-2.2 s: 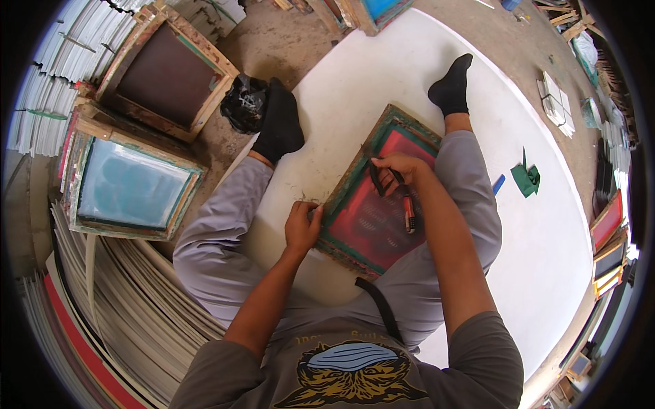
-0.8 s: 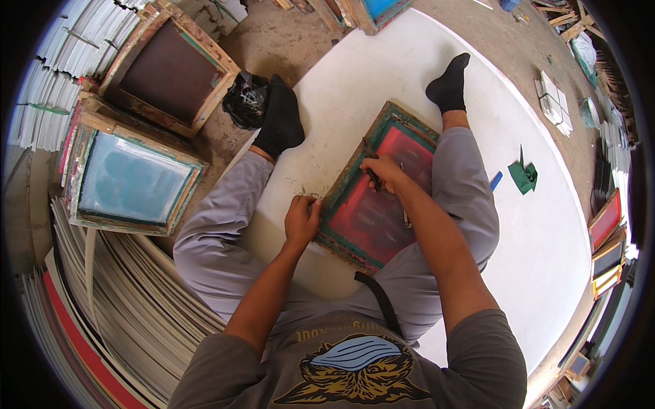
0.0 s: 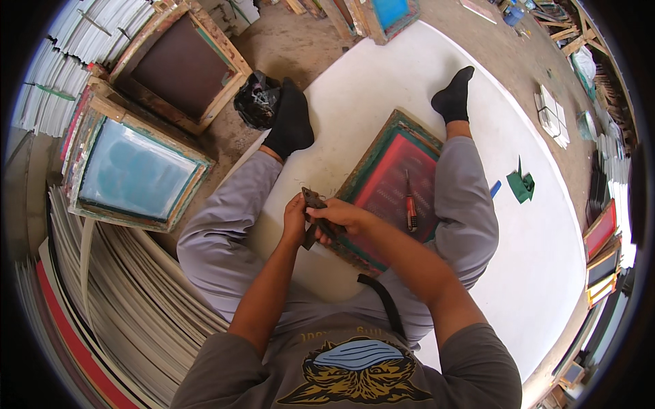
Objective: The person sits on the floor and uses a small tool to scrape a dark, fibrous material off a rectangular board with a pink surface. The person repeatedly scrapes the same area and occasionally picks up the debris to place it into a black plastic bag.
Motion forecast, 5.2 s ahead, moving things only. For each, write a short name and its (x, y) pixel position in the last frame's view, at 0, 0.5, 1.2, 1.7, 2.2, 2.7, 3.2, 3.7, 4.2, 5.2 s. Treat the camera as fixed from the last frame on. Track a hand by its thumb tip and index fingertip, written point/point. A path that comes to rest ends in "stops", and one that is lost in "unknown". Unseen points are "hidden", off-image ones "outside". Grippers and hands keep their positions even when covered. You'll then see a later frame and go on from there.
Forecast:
black-handled pliers: (318, 212) (313, 212) (369, 178) (369, 174) (371, 174) (371, 173) (378, 176) (381, 169) (378, 167) (317, 212)
left hand: (302, 193)/(314, 196) (301, 193)/(307, 192) (318, 200)/(314, 204) (320, 202)/(316, 204) (322, 202)/(318, 203) (323, 202)/(319, 203) (324, 201)/(320, 203) (323, 201)/(321, 205) (324, 202)/(321, 206) (300, 192)/(309, 190)
right hand: (308, 208)/(313, 222) (308, 204)/(306, 222) (364, 154)/(350, 170) (362, 164)/(364, 178) (364, 165)/(366, 178) (365, 165)/(367, 174) (374, 159)/(370, 173) (374, 159)/(372, 172) (371, 176)/(372, 173) (308, 208)/(305, 221)

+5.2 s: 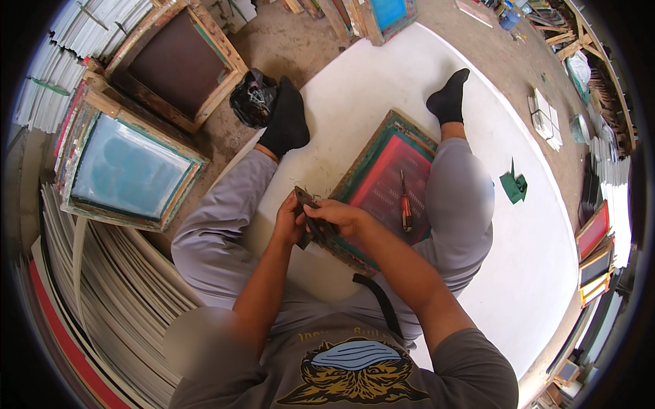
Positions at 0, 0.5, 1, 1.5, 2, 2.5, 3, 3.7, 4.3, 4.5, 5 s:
black-handled pliers: (312, 212) (314, 212) (314, 218) (371, 177) (375, 173) (378, 170) (379, 167) (378, 162) (377, 173) (379, 173) (380, 167)
left hand: (294, 192)/(304, 190) (296, 191)/(306, 192) (296, 190)/(302, 195) (321, 203)/(315, 206) stops
right hand: (303, 207)/(300, 220) (305, 208)/(307, 219) (310, 217)/(303, 223) (365, 164)/(363, 178) (371, 160)/(366, 173) (374, 160)/(369, 170) (370, 170)/(372, 174) (373, 168)/(380, 170) (372, 157)/(367, 171) (373, 157)/(367, 172) (376, 150)/(369, 167)

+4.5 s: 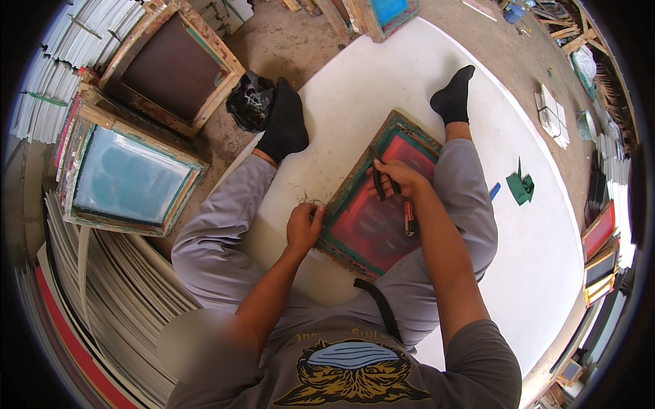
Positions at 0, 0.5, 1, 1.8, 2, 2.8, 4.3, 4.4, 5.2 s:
black-handled pliers: (382, 175) (383, 169) (383, 166) (383, 164) (383, 164) (379, 162) (365, 180) (374, 175) (382, 168)
right hand: (375, 159)/(370, 174) (379, 152)/(372, 168) (378, 150)/(374, 167) (376, 158)/(374, 170) (375, 161)/(374, 169) (372, 171)/(373, 171) (359, 169)/(356, 184) (368, 162)/(365, 179) (375, 156)/(372, 173)

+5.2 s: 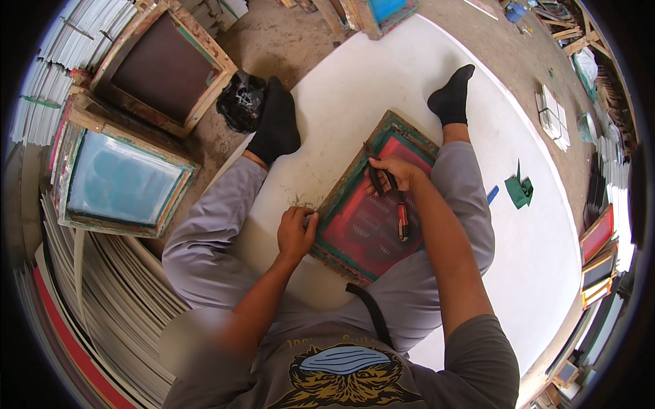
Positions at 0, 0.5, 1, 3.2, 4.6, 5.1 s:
black-handled pliers: (377, 170) (377, 168) (375, 168) (326, 199) (378, 166) (377, 163)
left hand: (316, 215)/(311, 213) (316, 214)/(312, 212) (317, 214)/(312, 214) (296, 201)/(292, 203) (317, 213)/(312, 211) (318, 213)/(313, 211)
right hand: (370, 158)/(366, 175) (365, 172)/(368, 174) (365, 172)/(368, 174) (321, 196)/(322, 206) (368, 164)/(368, 170) (367, 169)/(370, 169)

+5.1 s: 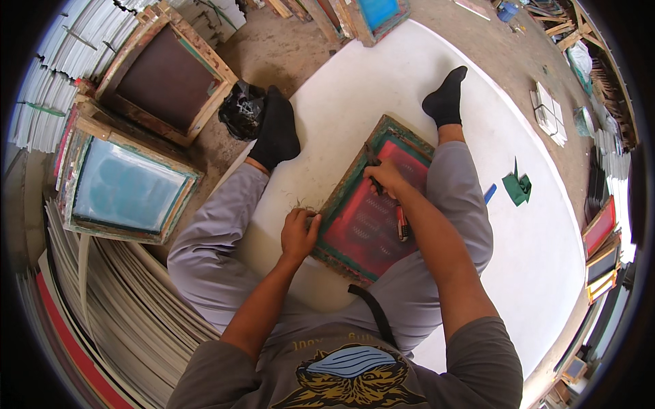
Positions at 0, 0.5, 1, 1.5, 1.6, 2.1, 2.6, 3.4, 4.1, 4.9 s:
black-handled pliers: (375, 167) (370, 168) (302, 221) (336, 196) (357, 182) (366, 176) (350, 167) (382, 159) (381, 172) (383, 169)
left hand: (319, 217)/(313, 215) (316, 215)/(311, 213) (285, 203)/(298, 203) (300, 209)/(296, 210) (308, 213)/(302, 211) (318, 219)/(312, 215) stops
right hand: (365, 173)/(368, 173) (365, 180)/(369, 179) (294, 221)/(300, 234) (330, 190)/(329, 204) (350, 173)/(346, 189) (365, 158)/(359, 175) (357, 146)/(343, 155) (384, 167)/(387, 167) (369, 160)/(379, 176) (372, 160)/(377, 175)

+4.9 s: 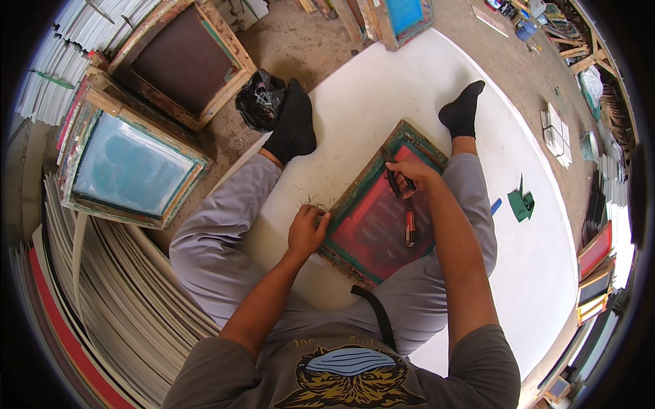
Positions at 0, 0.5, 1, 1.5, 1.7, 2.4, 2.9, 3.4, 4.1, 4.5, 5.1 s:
black-handled pliers: (395, 173) (395, 173) (389, 170) (387, 165) (388, 171) (394, 167) (390, 165) (364, 185) (308, 226) (375, 182) (391, 176)
left hand: (329, 215)/(323, 215) (328, 215)/(323, 215) (328, 214)/(322, 213) (328, 213)/(323, 213) (328, 213)/(323, 213) (328, 214)/(323, 214) (328, 213)/(323, 214) (320, 207)/(320, 207) (296, 198)/(303, 202) (324, 214)/(318, 211) (325, 217)/(320, 215)
right hand: (386, 163)/(389, 179) (382, 173)/(384, 178) (381, 178)/(384, 175) (383, 174)/(386, 173) (379, 170)/(382, 174) (384, 164)/(384, 172) (384, 175)/(385, 172) (361, 196)/(363, 194) (304, 219)/(310, 233) (367, 179)/(371, 190) (384, 166)/(386, 181)

